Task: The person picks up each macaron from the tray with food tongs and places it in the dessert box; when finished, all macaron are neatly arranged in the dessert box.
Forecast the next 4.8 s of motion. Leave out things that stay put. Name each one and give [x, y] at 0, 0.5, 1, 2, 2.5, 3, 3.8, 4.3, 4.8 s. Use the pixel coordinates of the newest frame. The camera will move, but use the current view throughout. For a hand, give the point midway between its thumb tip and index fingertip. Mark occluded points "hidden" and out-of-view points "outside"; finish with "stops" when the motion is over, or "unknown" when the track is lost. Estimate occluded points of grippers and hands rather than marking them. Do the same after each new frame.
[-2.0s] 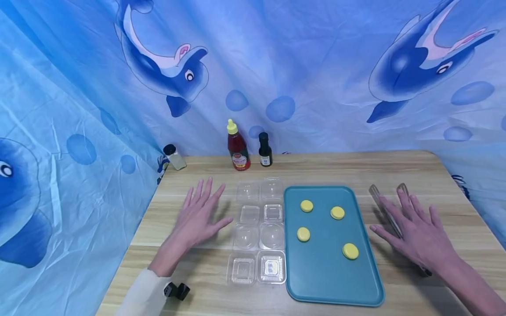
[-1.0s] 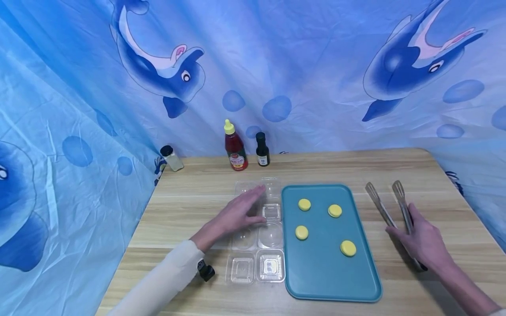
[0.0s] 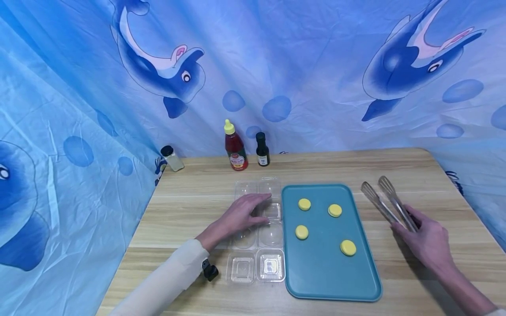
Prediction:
metal food tongs: [395, 213] [372, 208] [347, 214] [333, 217] [327, 216] [305, 214] [297, 214] [297, 213] [305, 209]
yellow macaron: [304, 205] [304, 205] [304, 205] [304, 204] [297, 204] [278, 206] [271, 208] stops
right hand: [399, 216] [378, 215] [351, 220] [338, 221] [332, 221] [311, 220] [300, 217] [298, 217] [308, 212]

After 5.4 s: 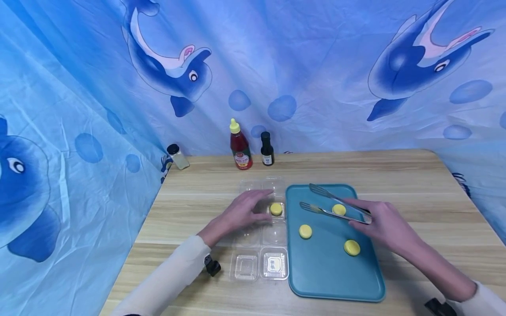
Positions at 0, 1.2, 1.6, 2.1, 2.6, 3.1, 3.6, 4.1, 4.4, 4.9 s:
metal food tongs: [338, 208] [366, 221] [366, 221] [367, 221] [368, 221] [362, 212] [331, 200] [296, 204] [282, 205] [277, 206]
yellow macaron: [339, 210] [339, 210] [339, 210] [339, 210] [340, 210] [332, 202] [302, 197] [269, 202] [257, 206] [252, 208]
left hand: [268, 205] [244, 209] stops
right hand: [344, 213] [372, 227] [374, 228] [376, 228] [377, 227] [370, 218] [338, 205] [300, 206] [285, 207] [278, 208]

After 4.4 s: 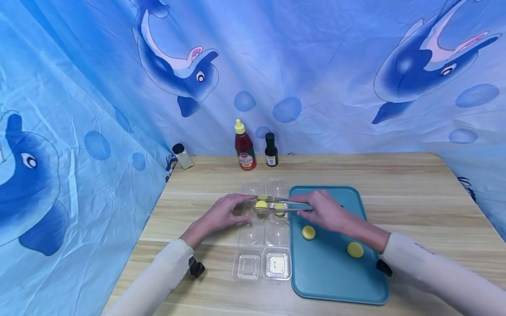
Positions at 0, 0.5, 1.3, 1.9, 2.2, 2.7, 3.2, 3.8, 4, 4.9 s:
metal food tongs: [286, 205] [281, 206] [279, 207] [281, 207] [292, 204] [317, 213] [340, 231] [342, 236] stops
left hand: [249, 211] [248, 211] [248, 211] [248, 211] [249, 211] [249, 210] [261, 226] [272, 265] stops
right hand: [289, 208] [282, 209] [279, 210] [284, 209] [294, 207] [323, 217] [345, 236] [348, 242] stops

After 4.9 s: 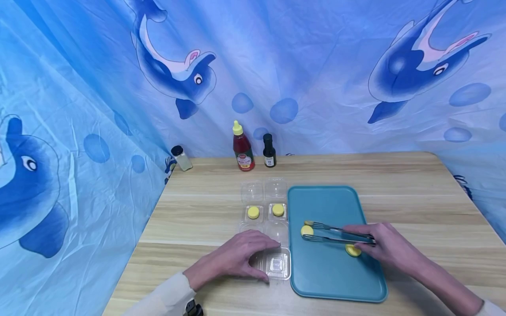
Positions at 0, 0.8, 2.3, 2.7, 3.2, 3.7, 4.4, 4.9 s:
metal food tongs: [339, 234] [333, 237] [311, 257] [313, 256] [333, 249] [352, 246] [378, 252] [389, 252]
yellow macaron: [307, 232] [298, 236] [276, 264] stops
left hand: [270, 267] [270, 267] [270, 267] [270, 267] [270, 266] [262, 259] [245, 266] [242, 267]
right hand: [346, 239] [340, 242] [315, 259] [318, 258] [335, 256] [355, 252] [385, 260] [398, 261]

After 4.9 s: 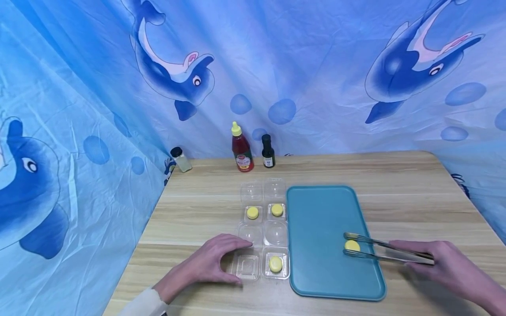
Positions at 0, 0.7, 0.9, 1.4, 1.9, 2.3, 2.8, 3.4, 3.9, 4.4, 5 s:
metal food tongs: [387, 251] [388, 250] [383, 248] [348, 243] [303, 252] [285, 259] [278, 259] [277, 258] [288, 254] [335, 221] [381, 207]
yellow macaron: [352, 247] [351, 246] [345, 243] [311, 242] [271, 256] [255, 266] [250, 264] stops
left hand: [241, 267] [241, 268] [241, 268] [241, 268] [241, 268] [241, 269] [241, 269] [241, 269] [241, 269] [241, 263] [238, 237]
right hand: [396, 260] [397, 258] [391, 255] [353, 248] [307, 255] [287, 260] [282, 260] [280, 259] [292, 255] [341, 228] [391, 214]

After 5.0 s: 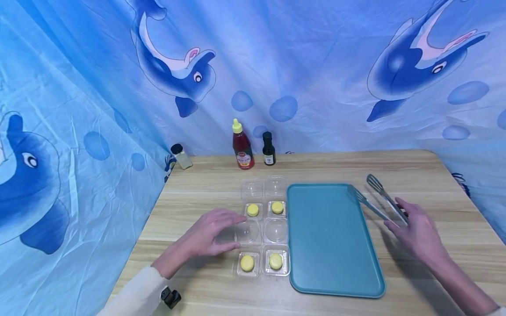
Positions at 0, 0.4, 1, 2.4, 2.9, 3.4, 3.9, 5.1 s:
metal food tongs: [382, 205] [397, 216] [405, 227] [405, 223] stops
left hand: [238, 234] [237, 219] [234, 198] [257, 181] [263, 183] [265, 184] [266, 183] [266, 178]
right hand: [392, 213] [404, 215] [408, 218] [291, 181] [284, 183] stops

